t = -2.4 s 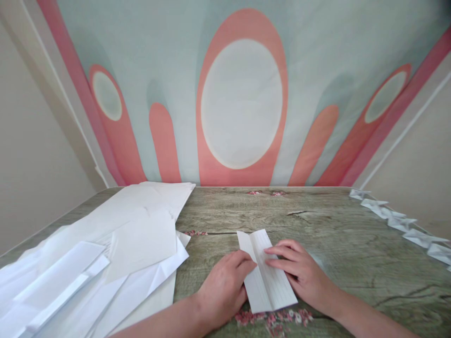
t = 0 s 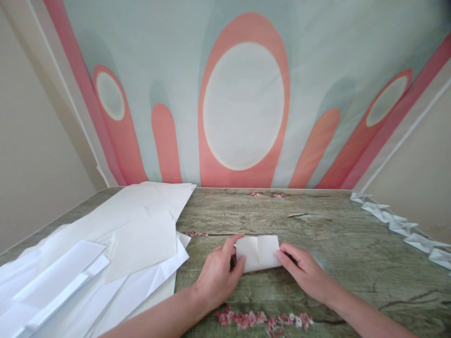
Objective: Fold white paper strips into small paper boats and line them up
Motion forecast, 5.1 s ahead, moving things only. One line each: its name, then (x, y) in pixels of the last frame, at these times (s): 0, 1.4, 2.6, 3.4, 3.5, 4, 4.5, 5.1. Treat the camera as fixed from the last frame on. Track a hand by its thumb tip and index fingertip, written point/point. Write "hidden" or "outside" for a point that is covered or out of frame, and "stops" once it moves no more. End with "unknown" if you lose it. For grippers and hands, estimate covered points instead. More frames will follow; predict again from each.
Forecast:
folded white paper strip: (258, 253) (259, 261) (256, 263) (255, 265) (255, 265) (255, 265) (255, 266) hidden
left hand: (240, 259)/(241, 238) (260, 292)/(270, 265) (266, 318)/(268, 272) unknown
right hand: (278, 254)/(285, 268) (277, 266)/(278, 273) (263, 245)/(258, 248) (262, 251)/(260, 252) (262, 250)/(261, 252) (263, 250)/(262, 252) (264, 251)/(264, 252) (270, 240)/(263, 238)

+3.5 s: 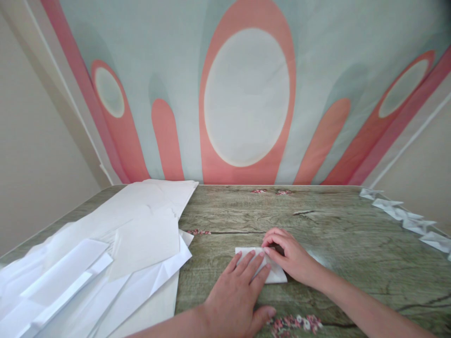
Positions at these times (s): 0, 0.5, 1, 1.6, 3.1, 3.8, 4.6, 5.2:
folded white paper strip: (259, 264) (259, 265) (259, 265) hidden (254, 252) stops
right hand: (267, 249)/(265, 251) (267, 249)/(267, 251) (268, 250)/(268, 251) (275, 238)/(267, 236) (275, 251)/(258, 248) (271, 251)/(259, 249) (264, 274)/(251, 266) (277, 276)/(273, 274)

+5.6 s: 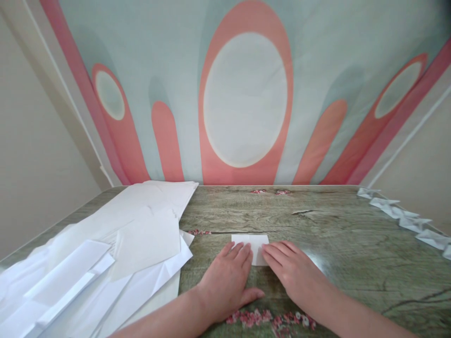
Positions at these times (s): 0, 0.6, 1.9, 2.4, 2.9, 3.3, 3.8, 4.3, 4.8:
left hand: (267, 295)/(255, 256) (268, 299)/(256, 263) (264, 295)/(256, 267) (264, 295)/(255, 265) (263, 293)/(261, 261) (265, 295)/(259, 262) stops
right hand: (273, 265)/(263, 259) (267, 269)/(257, 259) (272, 267)/(265, 268) (269, 260)/(268, 265) (264, 249)/(267, 256) (263, 246)/(266, 253) stops

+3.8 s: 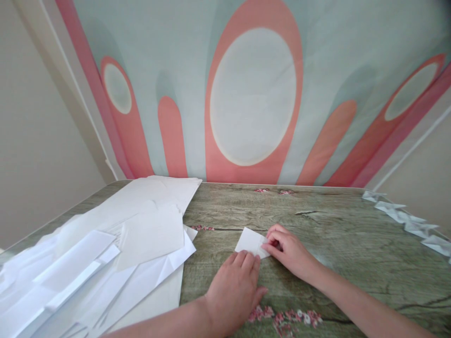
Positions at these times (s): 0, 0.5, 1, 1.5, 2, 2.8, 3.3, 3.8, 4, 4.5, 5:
left hand: (268, 292)/(261, 260) (268, 291)/(261, 263) (267, 291)/(260, 263) (267, 290)/(261, 263) (267, 291)/(259, 262) (261, 288)/(256, 261) (257, 281)/(259, 261) (258, 280)/(258, 266) (259, 281)/(258, 264) (261, 283)/(258, 263) (261, 284)/(257, 269)
right hand: (264, 246)/(271, 251) (264, 245)/(271, 250) (264, 245)/(270, 250) (267, 245)/(264, 247) (268, 266)/(261, 262) (269, 269)/(260, 263) (269, 269)/(261, 263) (267, 271)/(262, 264) (268, 270)/(262, 263) (275, 272)/(264, 259) (291, 265)/(283, 265)

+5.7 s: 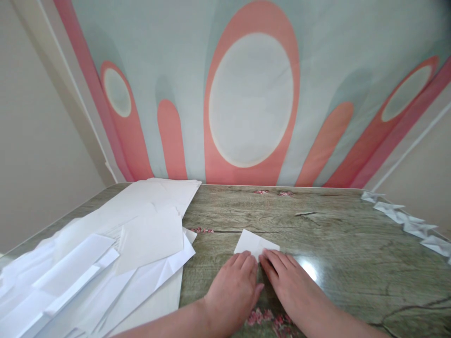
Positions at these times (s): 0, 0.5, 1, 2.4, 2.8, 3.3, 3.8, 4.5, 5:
left hand: (262, 287)/(259, 268) (256, 282)/(264, 266) (241, 278)/(250, 266) (248, 268)/(254, 270) (248, 274)/(260, 268) (251, 259)/(253, 267) (249, 252)/(248, 257) (254, 275)/(258, 259) (257, 282)/(258, 259)
right hand: (275, 272)/(261, 260) (273, 261)/(256, 255) (276, 265)/(255, 257) (268, 272)/(258, 261) (268, 268)/(259, 267) (269, 264)/(265, 268) (275, 272)/(258, 256) stops

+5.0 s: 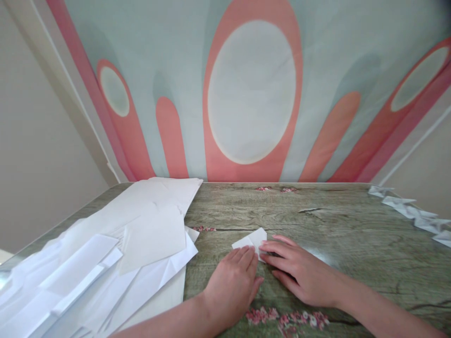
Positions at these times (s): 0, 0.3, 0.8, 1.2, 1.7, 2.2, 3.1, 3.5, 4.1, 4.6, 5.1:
left hand: (261, 281)/(262, 257) (261, 280)/(262, 257) (259, 276)/(262, 258) (260, 276)/(262, 258) (260, 277)/(262, 259) (260, 276)/(262, 258) (243, 271)/(243, 255) (252, 268)/(245, 249) (261, 276)/(260, 254) (265, 284)/(262, 256) (267, 283)/(262, 256)
right hand: (278, 272)/(259, 262) (279, 273)/(259, 261) (279, 272)/(258, 259) (281, 268)/(261, 264) (289, 270)/(259, 263) (284, 269)/(261, 265) (280, 266)/(260, 267) (278, 268)/(258, 264) (272, 266)/(260, 259) (272, 258)/(258, 250) (267, 254)/(257, 246)

